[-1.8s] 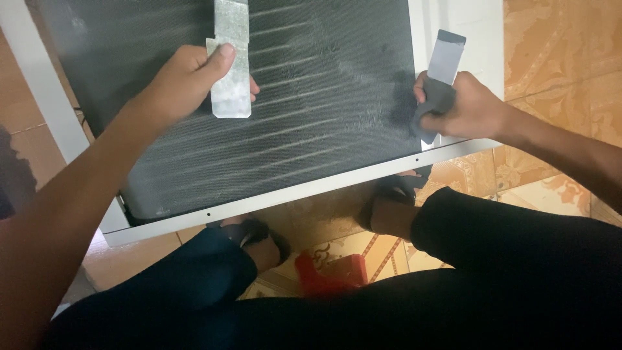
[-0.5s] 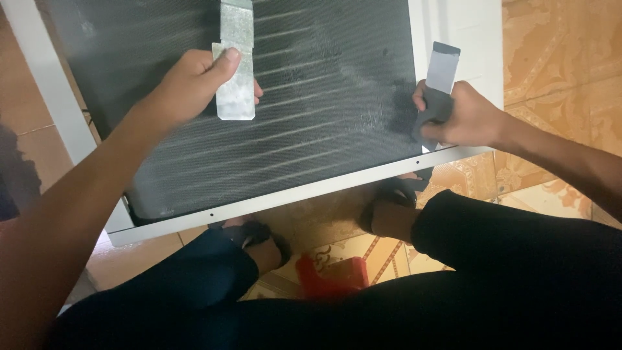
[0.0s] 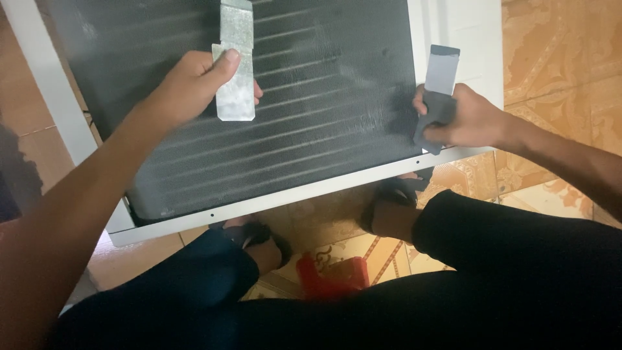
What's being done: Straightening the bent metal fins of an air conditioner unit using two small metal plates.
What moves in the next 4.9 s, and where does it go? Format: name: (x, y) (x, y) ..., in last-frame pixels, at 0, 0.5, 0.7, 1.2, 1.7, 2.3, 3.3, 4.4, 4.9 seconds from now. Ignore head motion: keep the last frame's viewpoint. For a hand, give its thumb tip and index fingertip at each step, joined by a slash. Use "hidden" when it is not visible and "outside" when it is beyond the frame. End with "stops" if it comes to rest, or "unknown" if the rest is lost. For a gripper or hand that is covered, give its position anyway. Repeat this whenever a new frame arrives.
shiny galvanized metal plate: (235, 58) (235, 59) (236, 59) (235, 59) (236, 59) (236, 59) (237, 60) (229, 240) (95, 253)
gray metal plate with dark band: (438, 99) (434, 100) (434, 101) (434, 104) (433, 105) (435, 103) (439, 105) (428, 82) (224, 167)
left hand: (237, 52)/(258, 96) (236, 53)/(257, 96) (237, 52)/(258, 97) (239, 51)/(258, 97) (238, 52)/(257, 97) (239, 54)/(259, 96) (238, 55)/(258, 96) (210, 285)/(208, 245) (95, 283)/(109, 268)
right hand: (426, 135)/(424, 116) (425, 134)/(424, 118) (424, 136)/(421, 119) (427, 139)/(426, 124) (426, 141)/(422, 122) (426, 138)/(421, 121) (429, 139)/(427, 123) (413, 128)/(407, 103) (202, 181)/(182, 177)

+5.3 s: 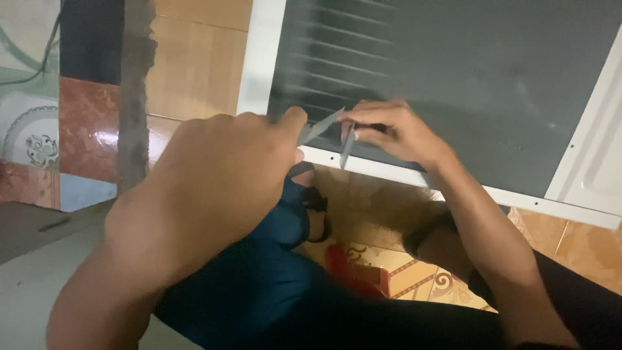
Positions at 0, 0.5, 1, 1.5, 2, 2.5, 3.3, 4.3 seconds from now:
shiny galvanized metal plate: (313, 131) (323, 132) (319, 137) (318, 133) (318, 130) (404, 100) (378, 66) (419, 32)
gray metal plate with dark band: (349, 143) (342, 156) (338, 158) (349, 146) (395, 109) outside hidden (586, 325)
left hand: (291, 150)/(274, 164) (302, 154)/(281, 161) (304, 159)/(291, 159) (299, 156)/(284, 156) (296, 156)/(289, 147) (383, 139)/(402, 89) (400, 71)/(409, 57) (434, 16)/(437, 16)
right hand: (352, 140)/(334, 119) (347, 143)/(334, 134) (343, 143)/(322, 126) (349, 136)/(343, 138) (374, 119)/(376, 113) (522, 66)/(567, 43) unknown

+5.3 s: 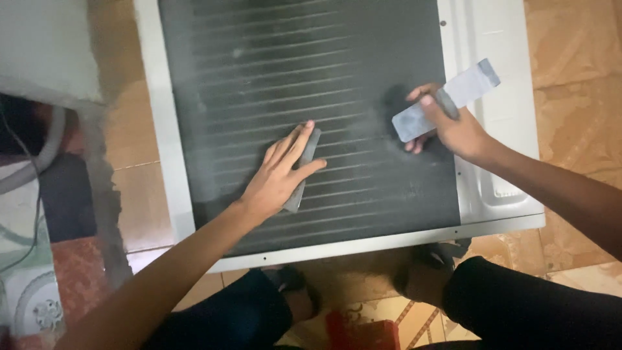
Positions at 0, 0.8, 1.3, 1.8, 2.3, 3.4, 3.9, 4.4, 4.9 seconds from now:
gray metal plate with dark band: (445, 101) (451, 130) (451, 129) (456, 131) (455, 129) (451, 129) (469, 116) (454, 130) (452, 130)
right hand: (423, 97)/(407, 103) (427, 134)/(415, 143) (425, 133)/(414, 143) (428, 135)/(422, 149) (426, 135)/(420, 147) (424, 136)/(417, 146) (436, 121)/(428, 132) (426, 135)/(423, 148) (426, 133)/(421, 148)

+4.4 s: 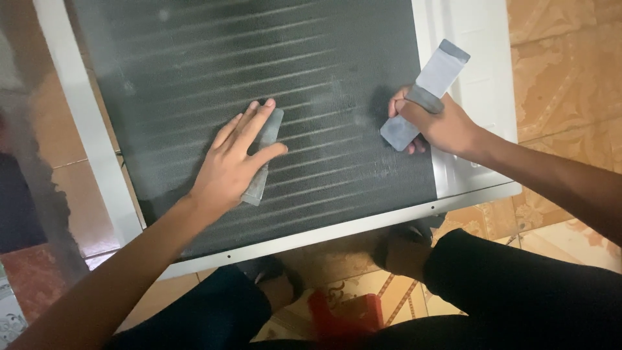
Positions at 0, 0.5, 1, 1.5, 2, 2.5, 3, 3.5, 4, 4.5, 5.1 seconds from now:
gray metal plate with dark band: (426, 96) (423, 96) (437, 77) (425, 95) (437, 89) (426, 98) (424, 95) (419, 98) (423, 101) (421, 97) (429, 99)
right hand: (395, 103)/(393, 119) (395, 101)/(391, 119) (398, 84)/(389, 101) (396, 102)/(392, 119) (399, 93)/(393, 111) (398, 102)/(394, 120) (398, 101)/(392, 118) (395, 105)/(390, 122) (396, 106)/(392, 126) (393, 100)/(389, 118) (400, 104)/(394, 113)

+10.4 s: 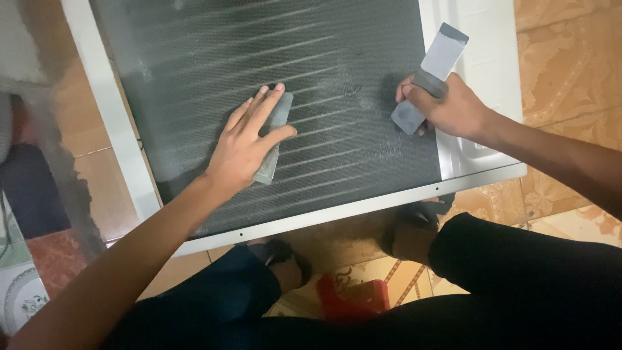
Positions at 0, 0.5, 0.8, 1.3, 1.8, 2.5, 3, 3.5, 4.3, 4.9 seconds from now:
gray metal plate with dark band: (431, 81) (440, 71) (434, 81) (434, 81) (442, 75) (438, 81) (433, 81) (437, 81) stops

